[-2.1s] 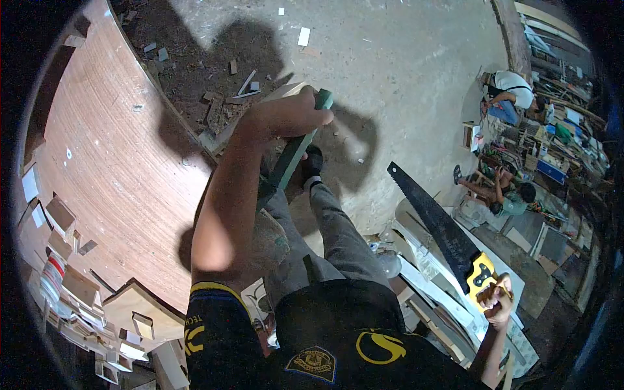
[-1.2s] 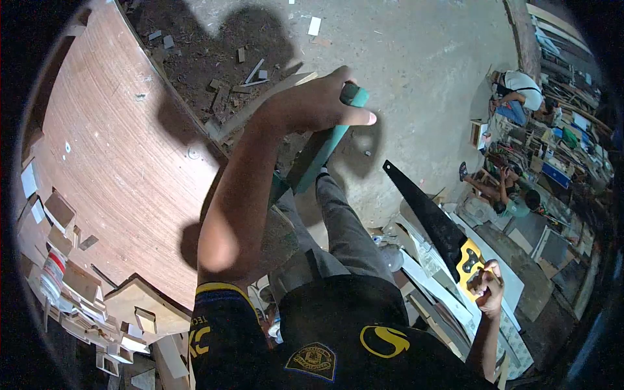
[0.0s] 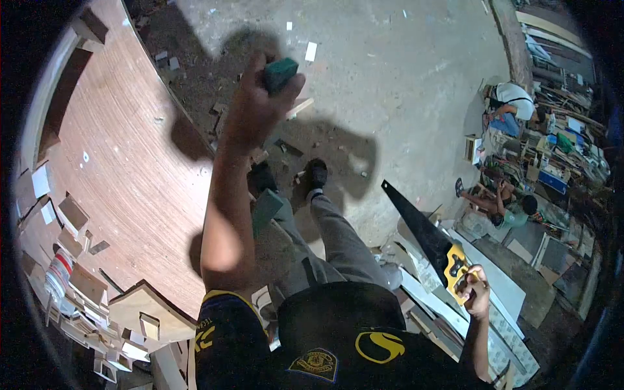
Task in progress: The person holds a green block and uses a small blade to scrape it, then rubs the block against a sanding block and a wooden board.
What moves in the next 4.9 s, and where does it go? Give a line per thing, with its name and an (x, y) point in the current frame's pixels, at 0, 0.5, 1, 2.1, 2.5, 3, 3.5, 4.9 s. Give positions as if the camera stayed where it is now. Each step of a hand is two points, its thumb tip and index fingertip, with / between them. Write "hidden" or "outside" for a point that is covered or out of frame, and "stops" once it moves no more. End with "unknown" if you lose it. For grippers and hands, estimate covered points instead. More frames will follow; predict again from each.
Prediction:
green block: (279, 75) (140, 207) outside (261, 385) (273, 348) outside outside hidden
hand saw with yellow handle: (432, 241) (450, 231) (294, 279) (127, 227) (108, 210) (109, 209) (92, 243) (92, 243)
left hand: (302, 79)/(281, 69) (67, 186)/(81, 182) outside outside (274, 367)/(276, 359) outside outside unknown
right hand: (469, 277)/(470, 272) (471, 271)/(471, 265) (396, 316)/(393, 316) (224, 249)/(227, 251) (199, 245)/(187, 244) (179, 267)/(174, 252) (109, 263)/(99, 255) unknown

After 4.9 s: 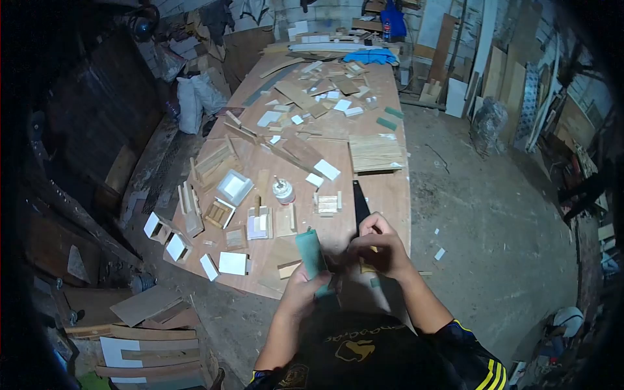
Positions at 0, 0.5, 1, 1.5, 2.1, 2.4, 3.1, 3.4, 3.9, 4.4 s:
green block: (313, 258) (336, 292) (335, 302) (348, 298) (360, 319) (359, 324) (345, 313) (348, 325) (346, 323) (319, 366)
small flat metal blade: (336, 257) (349, 272) (341, 284) (376, 269) (366, 314) (362, 323) (340, 303) (335, 304) (339, 309) (345, 235)
left hand: (329, 272)/(330, 264) (362, 287)/(346, 279) (356, 292)/(347, 291) (362, 294)/(346, 288) (377, 335)/(349, 300) (375, 343)/(342, 311) (353, 324)/(338, 306) (327, 331)/(349, 305) (342, 324)/(346, 309) (322, 369)/(331, 352)
right hand: (357, 250)/(353, 246) (373, 299)/(362, 274) (364, 295)/(356, 280) (389, 268)/(391, 262) (390, 311)/(395, 308) (389, 316)/(393, 315) (368, 291)/(361, 301) (364, 295)/(355, 302) (373, 297)/(358, 307) (373, 239)/(355, 236)

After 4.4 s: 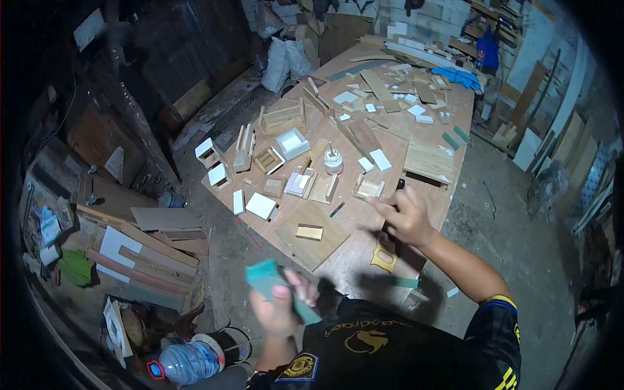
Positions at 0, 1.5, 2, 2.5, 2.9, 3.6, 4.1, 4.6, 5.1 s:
green block: (276, 287) (309, 281) (319, 282) (305, 263) (311, 265) (322, 271) (308, 265) (305, 265) (304, 255)
small flat metal blade: (365, 200) (327, 259) (328, 259) (366, 231) (333, 265) (317, 249) (309, 248) (326, 220) (335, 240)
left hand: (276, 287)/(295, 283) (314, 280)/(321, 268) (325, 282)/(331, 266) (293, 265)/(309, 245) (309, 279)/(308, 245) (312, 274)/(317, 244) (329, 270)/(305, 247) (321, 263)/(302, 253) (320, 255)/(303, 240)
right hand: (389, 215)/(372, 201) (345, 262)/(328, 249) (352, 262)/(337, 254) (376, 241)/(372, 234) (356, 267)/(366, 260) (345, 261)/(338, 259) (340, 259)/(332, 258) (360, 234)/(341, 221) (359, 244)/(353, 238)

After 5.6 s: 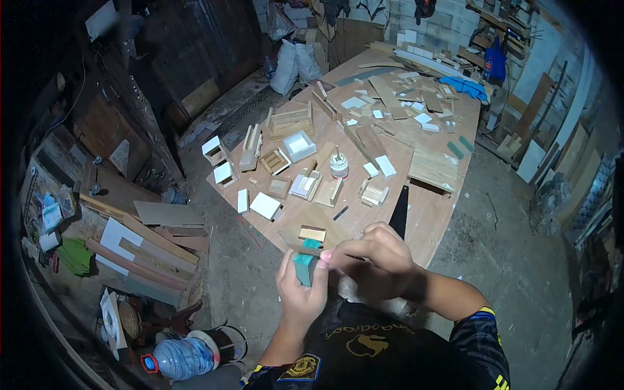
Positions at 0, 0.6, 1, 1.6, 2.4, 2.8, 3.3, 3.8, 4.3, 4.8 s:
green block: (306, 265) (318, 276) (312, 272) (319, 274) (317, 256) (324, 259) (323, 262) (329, 277) (295, 256) (319, 263)
small flat metal blade: (309, 251) (321, 247) (317, 247) (329, 252) (365, 224) (326, 235) (321, 238) (336, 257) (401, 226) (334, 239)
left hand: (324, 262)/(314, 249) (310, 270)/(327, 252) (308, 269)/(319, 256) (318, 271)/(327, 254) (315, 255)/(321, 247) (322, 254)/(325, 234) (320, 255)/(330, 242) (328, 268)/(339, 260) (290, 249)/(296, 245) (313, 258)/(324, 255)
right hand: (337, 267)/(335, 254) (344, 248)/(332, 242) (338, 251)/(322, 242) (346, 252)/(330, 247) (383, 226)/(365, 220) (350, 231)/(330, 230) (343, 232)/(322, 234) (355, 253)/(341, 253) (419, 225)/(402, 218) (359, 237)/(335, 227)

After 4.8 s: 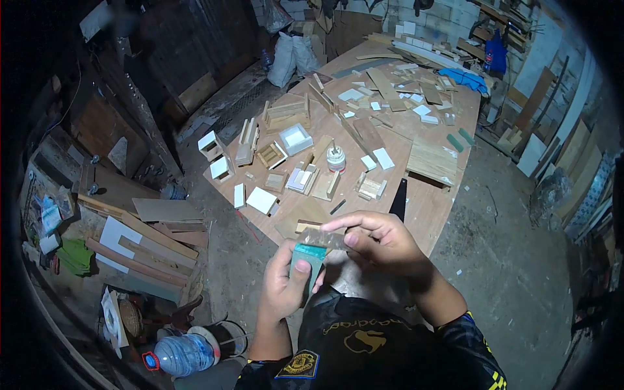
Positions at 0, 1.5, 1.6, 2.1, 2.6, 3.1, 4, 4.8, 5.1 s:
green block: (309, 263) (311, 274) (311, 274) (313, 288) (324, 289) (296, 235) (321, 243) (313, 254) (310, 252)
small flat metal blade: (323, 239) (324, 249) (324, 249) (340, 282) (370, 296) (377, 208) (339, 230) (322, 234) (322, 250)
left hand: (302, 259)/(314, 255) (311, 257)/(326, 258) (312, 256)/(327, 257) (329, 272)/(339, 281) (343, 281)/(341, 297) (290, 227)/(298, 212) (333, 250)/(317, 224) (324, 252)/(312, 232) (320, 252)/(311, 239)
right hand: (349, 238)/(325, 226) (342, 246)/(329, 239) (343, 246)/(330, 238) (365, 270)/(345, 267) (378, 281)/(363, 291) (384, 210)/(373, 209) (348, 240)/(349, 226) (341, 243)/(342, 232) (339, 252)/(342, 240)

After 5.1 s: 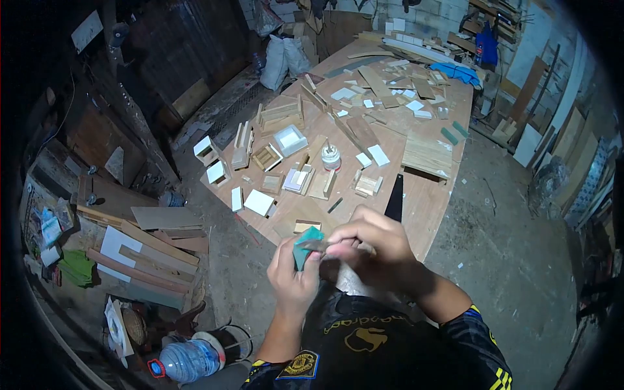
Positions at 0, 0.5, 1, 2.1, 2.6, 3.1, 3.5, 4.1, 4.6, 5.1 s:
green block: (306, 249) (297, 250) (298, 257) (279, 197) (302, 172) (313, 183) (312, 188) (324, 199) (324, 206) (323, 236)
small flat metal blade: (317, 245) (326, 208) (326, 203) (289, 179) (333, 147) (337, 157) (339, 159) (308, 182) (325, 189) (343, 197)
left hand: (317, 248)/(307, 236) (303, 249)/(301, 243) (290, 247)/(306, 244) (283, 199)/(278, 190) (300, 176)/(300, 163) (315, 184)/(313, 173) (314, 192)/(310, 179) (316, 216)/(320, 205) (329, 201)/(341, 213) (329, 209)/(343, 238)
right hand: (334, 246)/(337, 235) (338, 217)/(340, 209) (338, 218)/(343, 205) (299, 199)/(302, 190) (342, 165)/(343, 155) (341, 170)/(346, 171) (339, 183)/(340, 179) (329, 191)/(325, 184) (343, 198)/(345, 189) (360, 208)/(362, 200)

